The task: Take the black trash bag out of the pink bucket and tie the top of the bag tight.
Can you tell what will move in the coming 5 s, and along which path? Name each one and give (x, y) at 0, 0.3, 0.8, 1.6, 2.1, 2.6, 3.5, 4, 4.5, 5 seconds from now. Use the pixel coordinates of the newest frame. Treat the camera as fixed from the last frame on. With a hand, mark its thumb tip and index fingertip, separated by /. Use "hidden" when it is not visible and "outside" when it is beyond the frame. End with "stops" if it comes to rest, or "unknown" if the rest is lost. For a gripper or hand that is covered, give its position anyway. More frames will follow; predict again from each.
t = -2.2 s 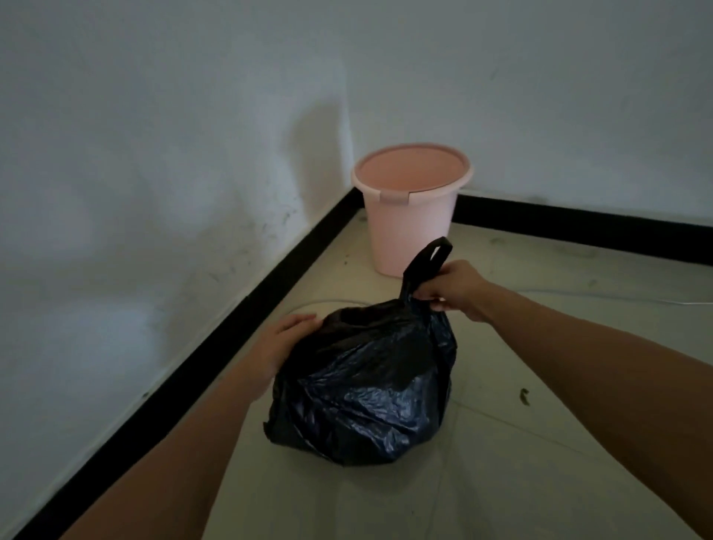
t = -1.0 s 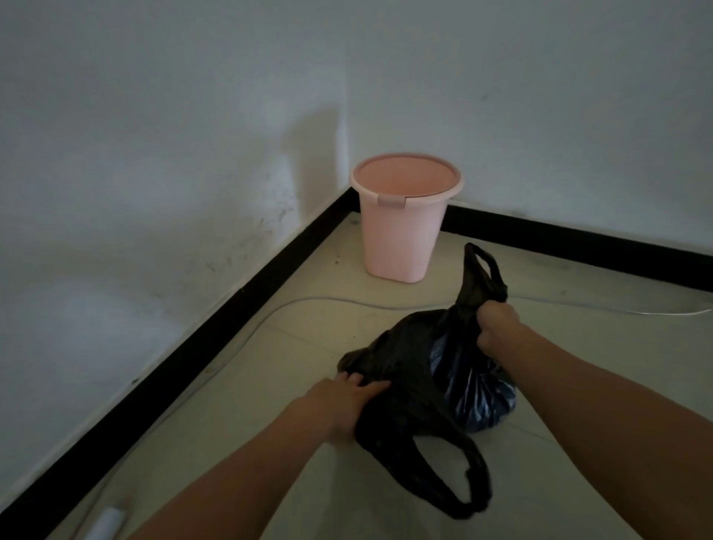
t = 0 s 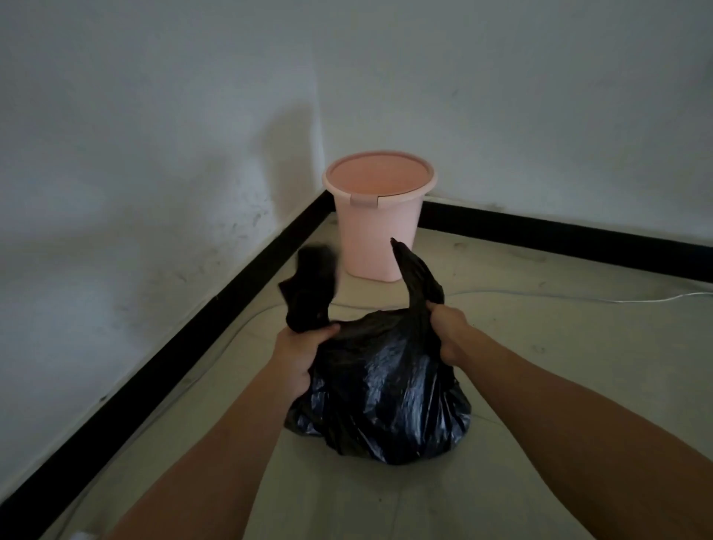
black trash bag: (379, 384) (376, 391) (368, 401) (365, 411) (371, 410) (366, 398) (363, 384) (356, 381) (373, 417) (375, 429)
left hand: (343, 332)/(335, 333) (308, 321)/(326, 320) (314, 332)/(318, 341) (327, 337)/(328, 348) (353, 356)/(347, 362) (333, 327)/(344, 335) (322, 301)/(322, 297) (252, 337)/(252, 332) (302, 344)/(292, 350) (351, 385)/(322, 388)
right hand: (418, 300)/(414, 312) (367, 332)/(375, 336) (375, 303)/(354, 315) (371, 356)/(373, 360) (373, 302)/(370, 316) (368, 309)/(371, 324) (380, 288)/(371, 300) (442, 313)/(444, 298) (459, 301)/(451, 304) (380, 344)/(378, 342)

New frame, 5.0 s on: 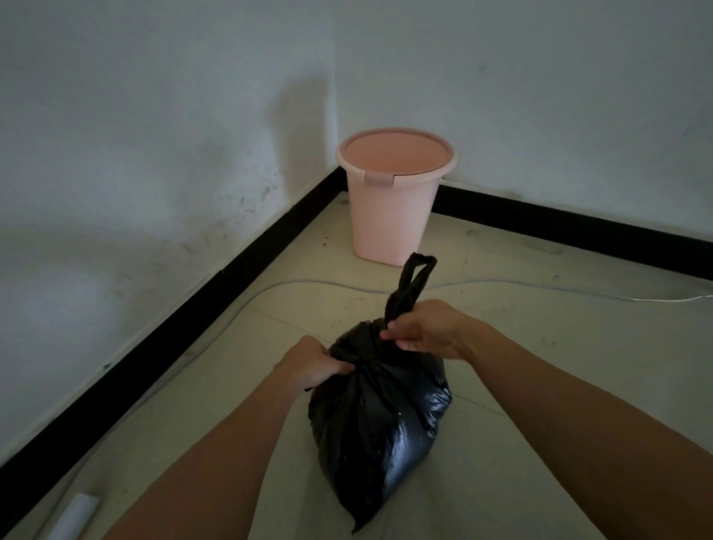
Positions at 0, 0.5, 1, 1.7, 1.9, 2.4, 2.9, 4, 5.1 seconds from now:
black trash bag: (379, 414) (376, 416) (378, 414) (380, 420) (365, 404) (371, 413) (361, 412) (365, 420) (404, 404)
left hand: (356, 368)/(327, 370) (346, 356)/(340, 359) (332, 270)/(337, 265) (302, 301)/(308, 290) (338, 327)/(336, 316) (372, 350)/(372, 351) (358, 351)/(359, 354) (349, 343)/(347, 336) (377, 335)/(370, 343)
right hand: (389, 329)/(386, 326) (375, 309)/(372, 330) (346, 361)/(369, 345) (375, 319)/(377, 344) (386, 322)/(384, 334) (382, 323)/(378, 333) (375, 344)/(387, 335) (393, 313)/(378, 335) (417, 293)/(416, 304)

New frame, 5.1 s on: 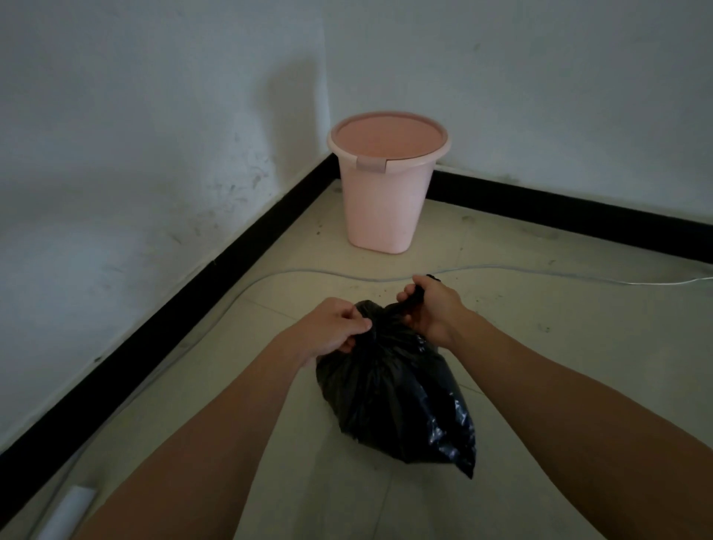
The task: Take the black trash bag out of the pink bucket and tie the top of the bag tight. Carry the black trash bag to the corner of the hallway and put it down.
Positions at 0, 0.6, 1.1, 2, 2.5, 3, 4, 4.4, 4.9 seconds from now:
black trash bag: (398, 392) (366, 384) (358, 379) hidden hidden hidden hidden hidden hidden
left hand: (370, 323)/(363, 331) (310, 328)/(314, 333) (285, 398)/(283, 402) unknown
right hand: (410, 280)/(409, 291) (429, 280)/(414, 301) (409, 335)/(405, 332) unknown

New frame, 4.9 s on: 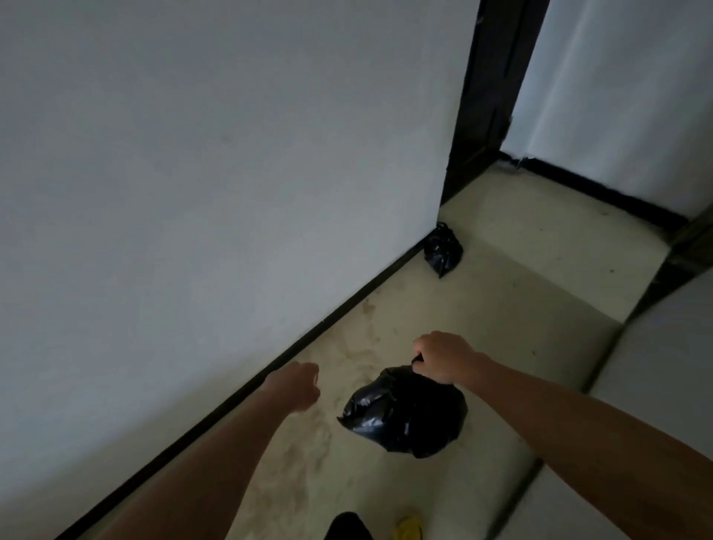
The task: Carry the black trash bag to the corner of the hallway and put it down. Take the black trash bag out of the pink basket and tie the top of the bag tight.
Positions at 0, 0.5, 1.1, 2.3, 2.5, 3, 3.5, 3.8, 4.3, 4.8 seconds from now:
black trash bag: (405, 412) (425, 254) (423, 208) (419, 229) (419, 229) hidden hidden hidden hidden hidden
left hand: (313, 382)/(314, 380) (374, 243)/(372, 244) (393, 207)/(391, 211) (417, 259)/(415, 262) (415, 247)/(414, 251) (388, 301)/(386, 307) outside outside unknown
right hand: (415, 361)/(422, 357) (447, 231)/(452, 231) (434, 198)/(438, 202) (433, 235)/(432, 238) (431, 222)/(430, 227) (373, 252)/(367, 258) (221, 419)/(213, 426) outside outside unknown

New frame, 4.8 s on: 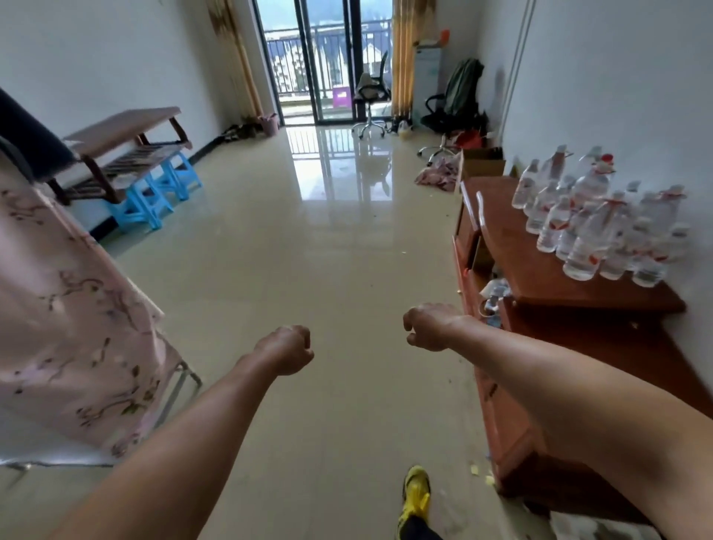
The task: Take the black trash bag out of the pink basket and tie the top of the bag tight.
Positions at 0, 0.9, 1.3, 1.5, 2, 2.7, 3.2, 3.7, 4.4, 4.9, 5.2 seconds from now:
left hand: (311, 348)/(307, 347) (256, 167)/(254, 170) (274, 137)/(273, 140) (275, 121)/(274, 124) (264, 106)/(263, 108) (264, 83)/(263, 85) (261, 79)/(260, 81) (259, 72)/(258, 74) (253, 70)/(253, 71) stops
right hand: (408, 335)/(410, 329) (305, 158)/(308, 160) (309, 135)/(312, 136) (310, 117)/(313, 119) (293, 103)/(296, 105) (290, 81)/(292, 83) (283, 77)/(285, 79) (279, 70)/(280, 71) (271, 67)/(272, 68) stops

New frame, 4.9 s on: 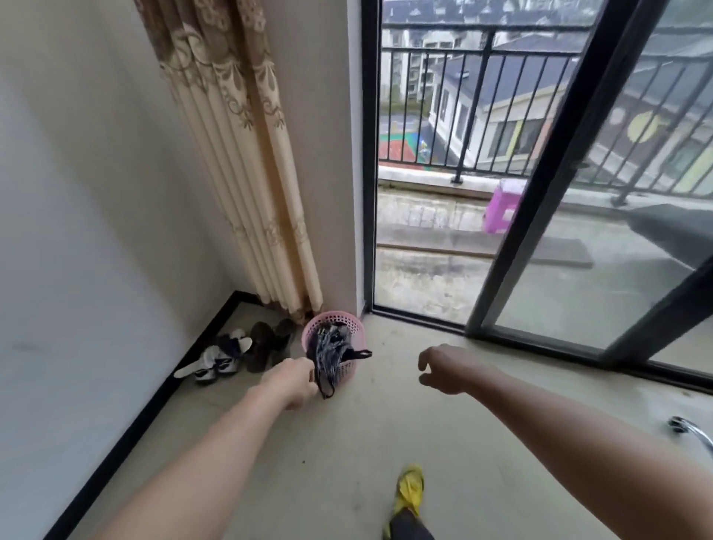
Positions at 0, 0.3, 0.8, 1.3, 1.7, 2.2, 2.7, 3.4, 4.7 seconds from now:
black trash bag: (331, 350) (331, 350) (331, 350) (331, 350) (327, 348) (320, 313) (296, 326) (319, 408) (324, 427)
left hand: (315, 384)/(310, 383) (307, 318)/(307, 320) (296, 313)/(297, 315) (316, 346)/(307, 353) (313, 358)/(314, 360) (303, 308)/(303, 311) (266, 325)/(265, 336) (288, 393)/(291, 392) (309, 416)/(310, 409)
right hand: (422, 376)/(424, 370) (390, 307)/(394, 306) (354, 299)/(357, 302) (350, 335)/(356, 332) (353, 353)/(357, 358) (343, 305)/(348, 312) (336, 312)/(340, 321) (349, 369)/(354, 377) (328, 410)/(340, 390)

